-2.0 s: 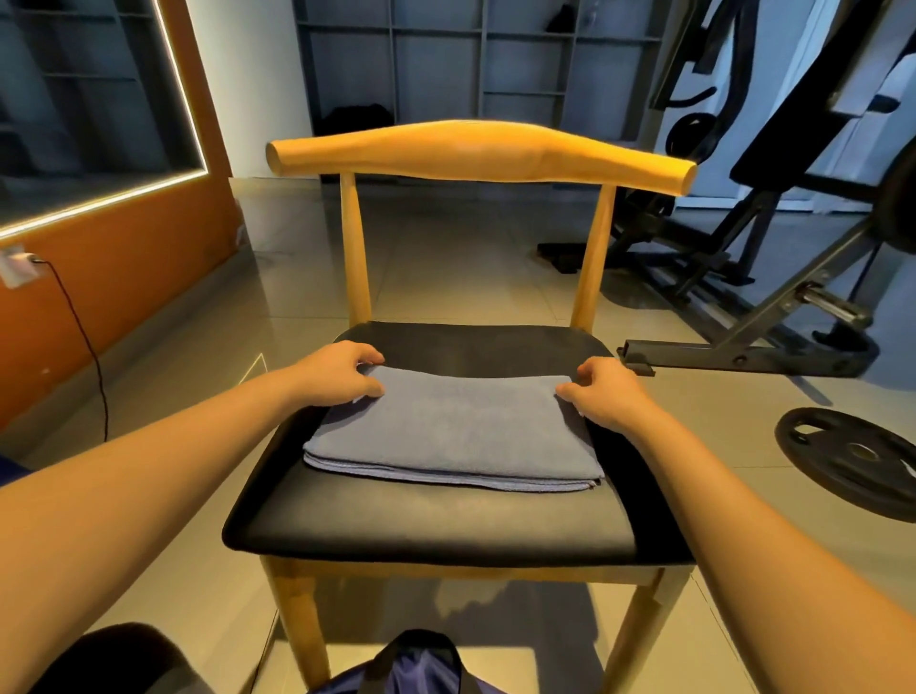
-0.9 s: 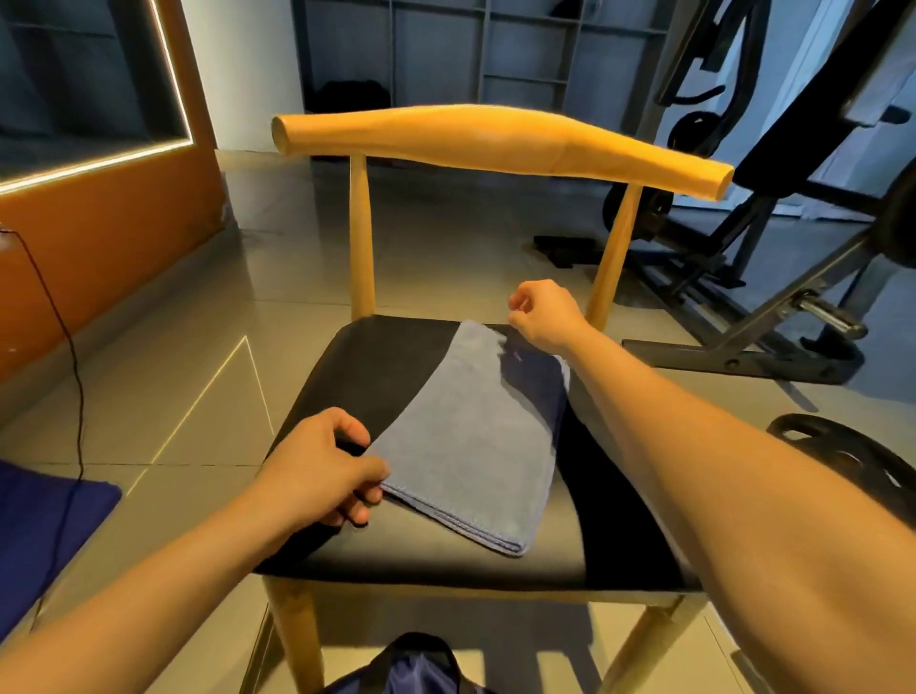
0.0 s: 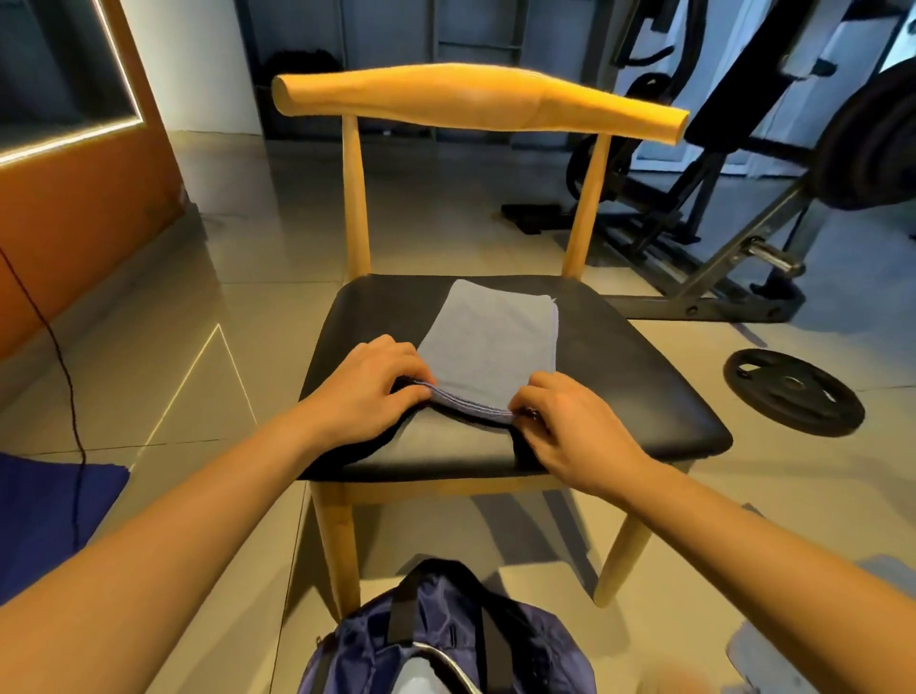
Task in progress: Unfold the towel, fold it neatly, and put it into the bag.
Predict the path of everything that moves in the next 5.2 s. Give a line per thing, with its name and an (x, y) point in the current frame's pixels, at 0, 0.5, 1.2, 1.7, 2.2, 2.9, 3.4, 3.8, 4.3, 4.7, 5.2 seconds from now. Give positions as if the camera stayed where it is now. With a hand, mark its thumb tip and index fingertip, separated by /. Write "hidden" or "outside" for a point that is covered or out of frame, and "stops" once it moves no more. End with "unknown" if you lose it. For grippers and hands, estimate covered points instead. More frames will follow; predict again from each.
blue-grey towel with lettering: (487, 348) (485, 351) (483, 351) (481, 357) (480, 364) (478, 369) (479, 377) (476, 376) (484, 381) (486, 375) (483, 360)
left hand: (434, 386)/(440, 383) (426, 370)/(420, 370) (418, 364)/(415, 383) (424, 374)/(426, 377) (425, 364)/(421, 388) (430, 379)/(431, 371) (436, 349)/(422, 360) (436, 377)/(436, 363) (444, 347)/(435, 351) (447, 361)/(450, 354) (465, 331)/(455, 343)
right hand: (520, 417)/(517, 420) (524, 400)/(549, 413) (537, 394)/(546, 410) (540, 409)/(542, 414) (535, 399)/(561, 418) (528, 407)/(538, 401) (531, 386)/(536, 383) (526, 408)/(534, 395) (530, 384)/(529, 372) (519, 388)/(529, 387) (515, 349)/(507, 349)

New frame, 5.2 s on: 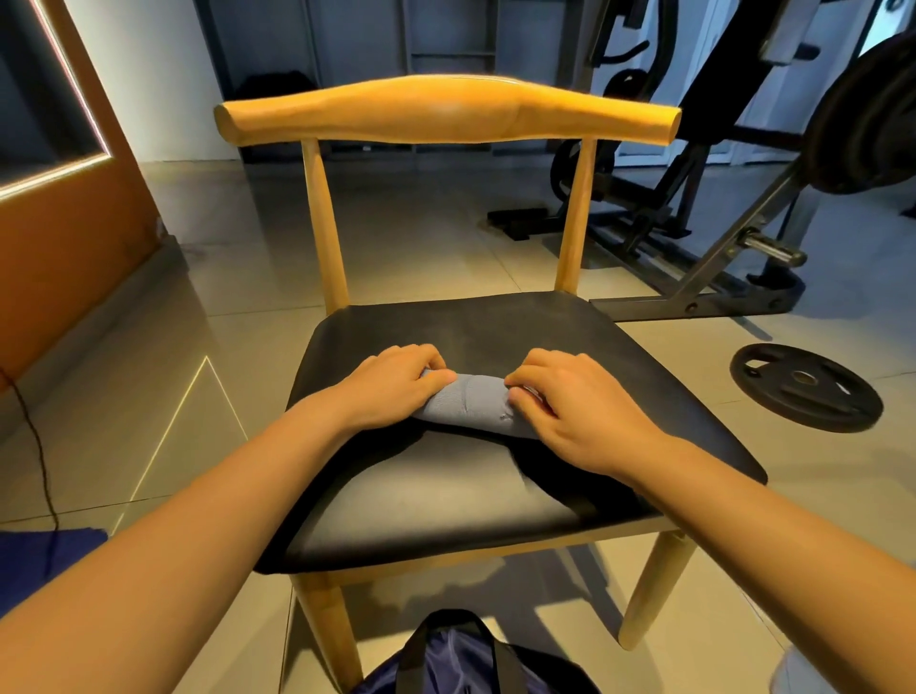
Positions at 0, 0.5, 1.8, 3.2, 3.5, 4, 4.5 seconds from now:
blue-grey towel with lettering: (475, 402) (484, 402) outside outside outside outside outside
left hand: (453, 370)/(443, 382) (455, 355)/(420, 393) outside outside (471, 670)/(459, 686) (472, 684)/outside (471, 688)/outside
right hand: (510, 392)/(501, 389) (522, 382)/(521, 406) outside outside outside outside outside

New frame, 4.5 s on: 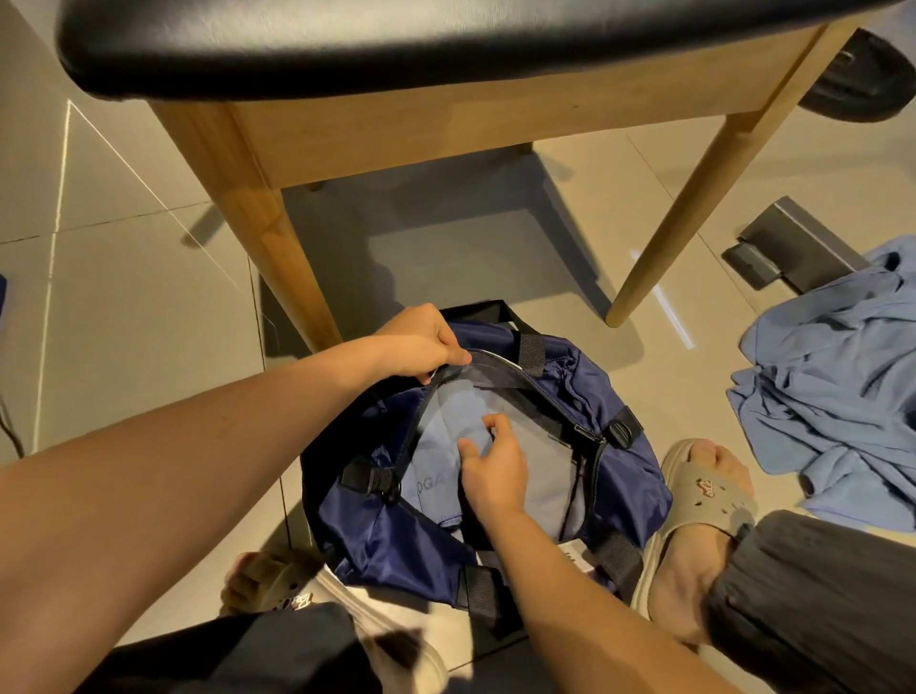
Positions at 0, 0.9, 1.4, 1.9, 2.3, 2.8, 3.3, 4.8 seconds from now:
blue-grey towel: hidden hidden (836, 379) (824, 392) outside outside outside outside
left hand: (469, 356)/(460, 370) (506, 366)/(486, 360) (778, 377)/(763, 375) (817, 381)/(812, 373) (879, 256)/(869, 266) outside unknown
right hand: (467, 438)/(481, 423) (572, 416)/(564, 426) (880, 384)/(867, 392) (854, 409)/(865, 376) outside outside unknown

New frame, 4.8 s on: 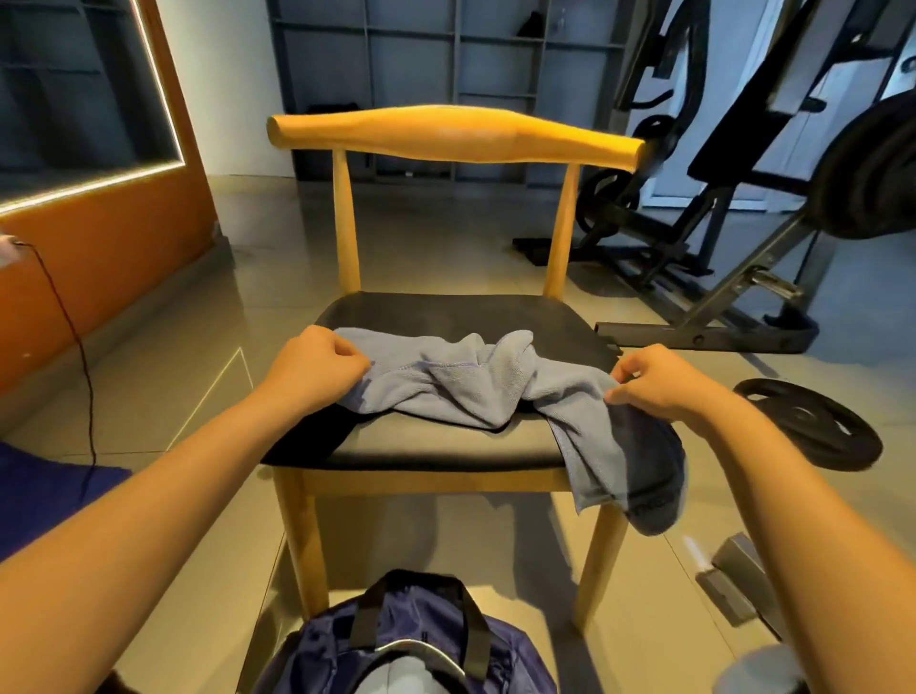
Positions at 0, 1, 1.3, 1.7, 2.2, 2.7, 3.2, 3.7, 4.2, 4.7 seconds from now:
blue-grey towel: (508, 393) (465, 392) (469, 394) (463, 397) (476, 379) (473, 379) (465, 390) (474, 392) (498, 399) (526, 390)
left hand: (352, 368)/(349, 388) (354, 325)/(374, 326) (373, 341)/(381, 350) (376, 333)/(386, 342) (387, 303)/(399, 311) (446, 289)/(458, 285) (458, 286)/(456, 281) (463, 328)/(467, 330) (411, 387)/(417, 386) (397, 368)/(400, 371)
right hand: (608, 398)/(614, 403) (603, 401)/(587, 407) (557, 345)/(570, 362) (521, 335)/(536, 336) (553, 258)/(550, 270) (489, 276)/(482, 289) (471, 291)/(459, 296) (493, 328)/(487, 323) (596, 370)/(596, 367) (619, 337)/(631, 333)

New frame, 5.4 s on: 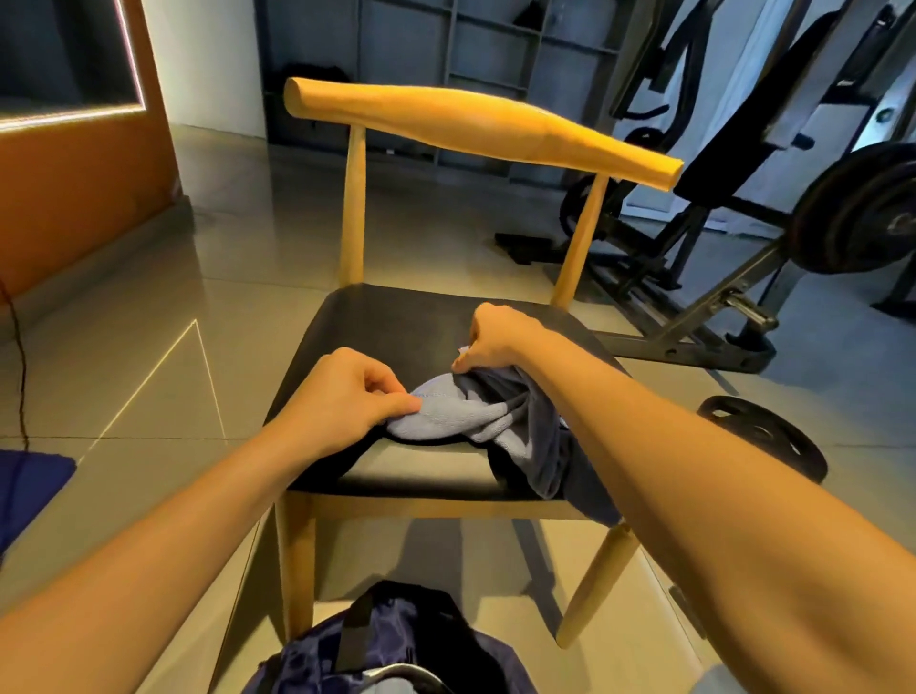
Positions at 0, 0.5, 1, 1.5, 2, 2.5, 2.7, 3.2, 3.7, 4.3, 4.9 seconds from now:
blue-grey towel: (508, 422) (516, 412) (511, 419) (486, 364) (486, 382) (480, 384) (477, 393) (498, 323) (497, 233) (490, 327) (453, 401)
left hand: (420, 400)/(412, 410) (410, 360)/(409, 366) (427, 339)/(431, 339) (350, 281)/(348, 281) (327, 307)/(324, 303) (317, 306)/(315, 303) (319, 310)/(318, 308) (325, 199)/(314, 178) outside (324, 78)/(331, 54) (359, 277)/(372, 269)
right hand: (451, 366)/(483, 348) (468, 331)/(472, 339) (467, 335)/(465, 342) (603, 239)/(611, 269) (592, 315)/(612, 312) (604, 305)/(612, 297) (608, 313)/(610, 313) (696, 192)/(683, 178) outside (729, 144)/(733, 123) (565, 296)/(559, 290)

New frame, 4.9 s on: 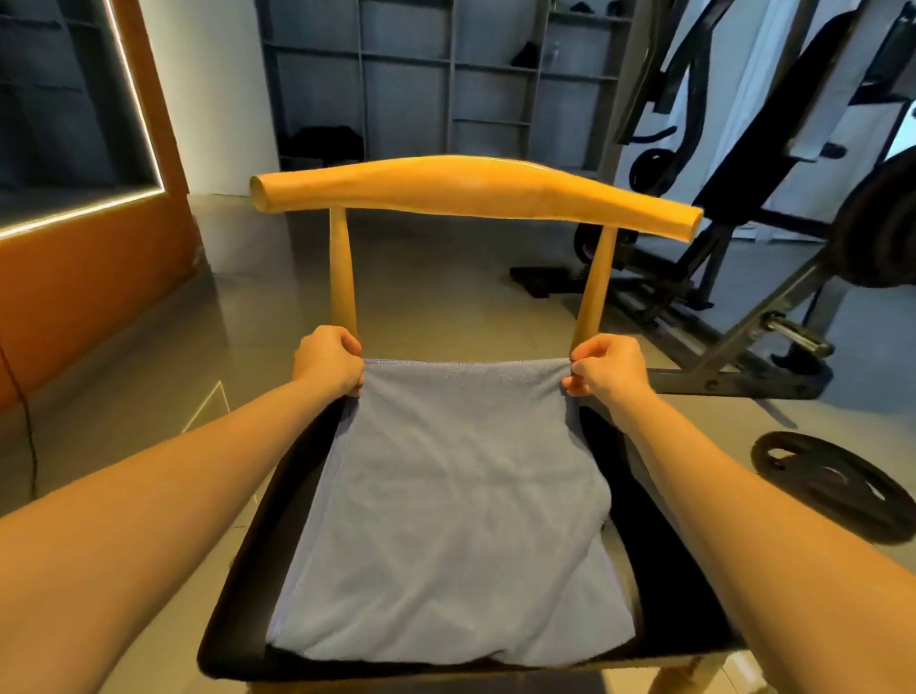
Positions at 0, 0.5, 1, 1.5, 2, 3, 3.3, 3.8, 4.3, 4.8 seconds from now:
blue-grey towel: (458, 501) (453, 501) (455, 496) (448, 495) (444, 501) (429, 525) (435, 536) (438, 527) (442, 527) (446, 505)
left hand: (345, 366)/(359, 356) (353, 412)/(334, 426) (364, 446)/(340, 439) (336, 442)/(325, 447) (316, 465)/(312, 458) (265, 620)/(239, 640) (243, 665)/(226, 689) (335, 461)/(291, 493) (355, 413)/(332, 427) (353, 388)/(348, 393)
right hand: (577, 367)/(571, 361) (591, 435)/(596, 449) (582, 470)/(590, 488) (585, 488)/(594, 497) (598, 550)/(606, 568) (605, 636)/(602, 640) (638, 672)/(638, 664) (575, 517)/(593, 540) (539, 418)/(561, 435) (544, 397)/(551, 401)

